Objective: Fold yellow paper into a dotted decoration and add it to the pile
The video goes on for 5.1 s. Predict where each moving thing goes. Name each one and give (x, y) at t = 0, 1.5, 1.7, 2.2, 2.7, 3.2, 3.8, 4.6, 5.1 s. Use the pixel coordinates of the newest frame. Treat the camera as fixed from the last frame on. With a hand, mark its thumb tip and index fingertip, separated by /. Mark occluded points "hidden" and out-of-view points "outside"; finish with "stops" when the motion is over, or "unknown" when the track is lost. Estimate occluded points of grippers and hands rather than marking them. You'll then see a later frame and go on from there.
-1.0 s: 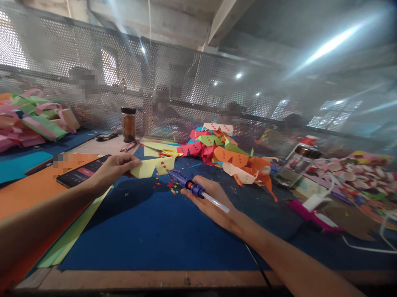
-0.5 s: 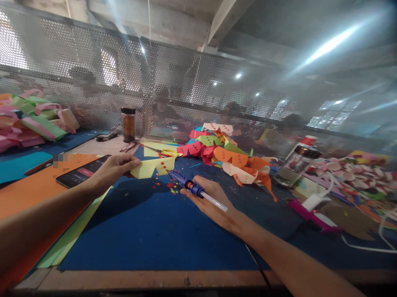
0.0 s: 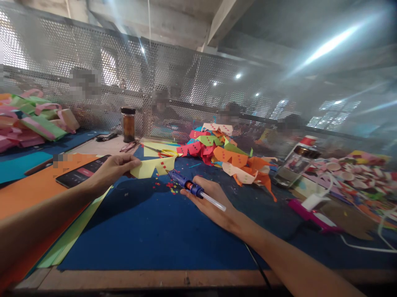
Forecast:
yellow folded paper glasses with red dots: (154, 166) (154, 165) (153, 163) (149, 158) (150, 159) (150, 159) (150, 160) (152, 163) (153, 165)
blue hot glue gun: (187, 184) (192, 181) (192, 177) (179, 183) (174, 184) (174, 184) (181, 184) (191, 180) (190, 179)
left hand: (144, 162)/(140, 168) (143, 162)/(140, 167) (142, 161)/(140, 165) (139, 157)/(137, 161) (139, 157)/(137, 162) (139, 157)/(138, 162) (138, 157)/(137, 162) (141, 160)/(139, 165) (142, 161)/(140, 166)
right hand: (183, 191)/(197, 194) (184, 187)/(193, 194) (182, 187)/(185, 194) (173, 195)/(177, 199) (169, 196)/(177, 202) (168, 195)/(179, 202) (174, 195)/(177, 196) (184, 186)/(194, 194) (183, 186)/(192, 193)

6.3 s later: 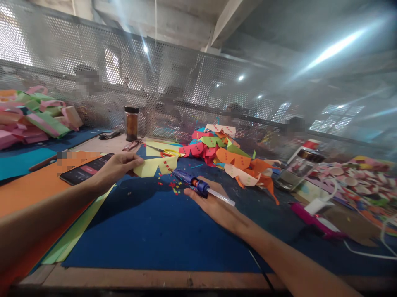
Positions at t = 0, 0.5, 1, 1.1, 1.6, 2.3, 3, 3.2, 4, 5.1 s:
yellow folded paper glasses with red dots: (157, 164) (157, 164) (156, 163) (155, 164) (157, 167) (157, 168) (159, 173) (160, 170) (174, 162) (175, 165)
blue hot glue gun: (192, 181) (197, 178) (208, 174) (206, 176) (209, 179) (209, 185) (204, 183) (201, 185) (192, 184) (187, 185)
left hand: (146, 163)/(143, 167) (146, 161)/(143, 166) (146, 161)/(142, 166) (146, 160)/(143, 166) (147, 160)/(144, 169) (145, 161)/(142, 169) (148, 168)/(143, 175) (149, 166)/(144, 173) (165, 159)/(164, 165) (165, 164)/(164, 169)
right hand: (186, 188)/(196, 194) (190, 185)/(198, 192) (199, 178)/(206, 186) (198, 179)/(205, 187) (199, 179)/(204, 187) (196, 182)/(202, 189) (196, 182)/(199, 185) (192, 187)/(197, 188) (190, 186)/(192, 185) (185, 188)/(185, 189)

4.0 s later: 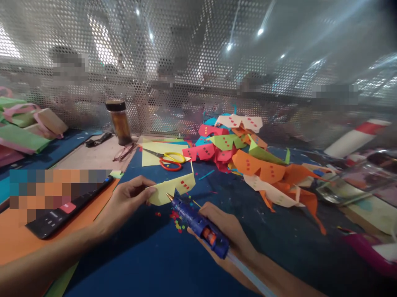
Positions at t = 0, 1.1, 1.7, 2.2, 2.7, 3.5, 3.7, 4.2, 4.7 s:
blue hot glue gun: (198, 224) (192, 220) (191, 220) (192, 221) (191, 221) (191, 221) (191, 221) (190, 220) (196, 219)
left hand: (158, 186)/(158, 192) (159, 193)/(159, 197) (160, 195)/(160, 198) (160, 195)/(159, 199) (160, 195)/(158, 199) (161, 194)/(159, 200) (161, 195)/(158, 200) (160, 195)/(158, 201) (158, 193)/(157, 195)
right hand: (195, 225)/(199, 226) (189, 225)/(189, 227) (188, 225)/(188, 226) (188, 225)/(187, 225) (189, 225)/(189, 226) (190, 224)/(190, 226) (190, 225)/(192, 229) (192, 224)/(199, 231) (187, 223)/(199, 231)

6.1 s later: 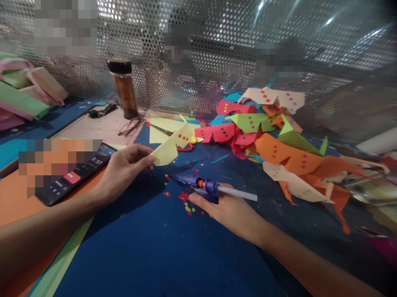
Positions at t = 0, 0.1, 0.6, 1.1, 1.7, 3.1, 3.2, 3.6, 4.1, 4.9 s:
yellow folded paper glasses with red dots: (173, 144) (173, 144) (173, 144) (173, 145) (174, 144) (186, 159) (185, 159) (186, 159) (185, 159) (184, 156)
blue hot glue gun: (197, 183) (196, 184) (194, 186) (193, 185) (201, 187) (208, 192) stops
tiny red paper square: hidden hidden hidden hidden (168, 176) (173, 166) (173, 166) (173, 166) (172, 166) (171, 163)
left hand: (158, 156)/(155, 156) (158, 156)/(154, 156) (158, 157)/(155, 157) (159, 157)/(156, 157) (158, 157)/(155, 158) (167, 169)/(165, 170) (168, 168)/(165, 170) (168, 169)/(165, 171) (167, 168)/(164, 169) (165, 165)/(162, 167)
right hand: (190, 194)/(189, 195) (190, 195)/(192, 198) (189, 196)/(190, 197) (188, 195)/(190, 198) (192, 197)/(195, 203) (200, 198)/(213, 207) (201, 201)/(212, 206) (204, 202)/(212, 206) (200, 198)/(213, 205) (205, 200)/(213, 205)

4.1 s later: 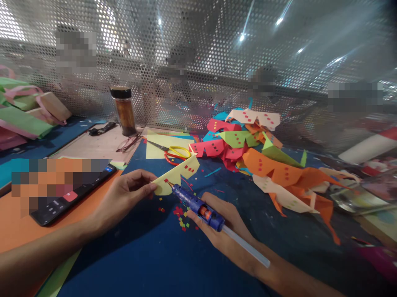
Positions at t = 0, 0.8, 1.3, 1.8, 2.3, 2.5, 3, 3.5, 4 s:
yellow folded paper glasses with red dots: (177, 174) (177, 171) (177, 172) (177, 172) (177, 172) (177, 172) (177, 172) (175, 170) (170, 164)
tiny red paper square: (166, 181) (165, 178) (165, 180) (165, 180) (165, 179) (165, 179) (165, 179) (163, 177) (158, 172)
left hand: (161, 183)/(159, 185) (159, 181)/(157, 182) (159, 181)/(157, 183) (159, 182)/(156, 183) (159, 182)/(156, 184) (159, 182)/(156, 184) (158, 181)/(156, 183) (156, 179)/(155, 181) (153, 175)/(151, 175)
right hand: (192, 212)/(204, 218) (197, 214)/(204, 219) (197, 214)/(207, 221) (197, 215)/(209, 220) (195, 216)/(208, 222) (196, 215)/(209, 222) (198, 217)/(209, 221) (193, 210)/(203, 220) (192, 223)/(200, 236)

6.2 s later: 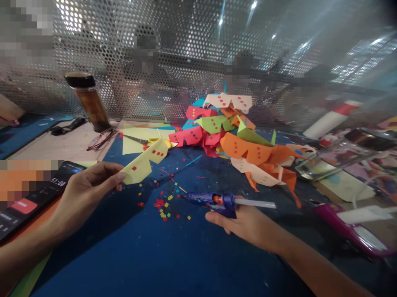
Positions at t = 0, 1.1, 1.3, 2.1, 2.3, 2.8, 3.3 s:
yellow folded paper glasses with red dots: (147, 160) (148, 160) (149, 163) (158, 173) stops
blue hot glue gun: (211, 200) (211, 201) (212, 202) (188, 214) (186, 215) stops
tiny red paper square: (134, 168) (135, 169) (136, 171) (143, 181) stops
tiny red paper square: (179, 196) (177, 193) (174, 190) (149, 186) stops
left hand: (125, 174)/(124, 173) (125, 174)/(124, 174) (128, 175)/(127, 176) (134, 184)/(133, 186) stops
right hand: (206, 214)/(214, 220) (206, 213)/(210, 213) (204, 215)/(207, 206) (192, 220)/(193, 219) stops

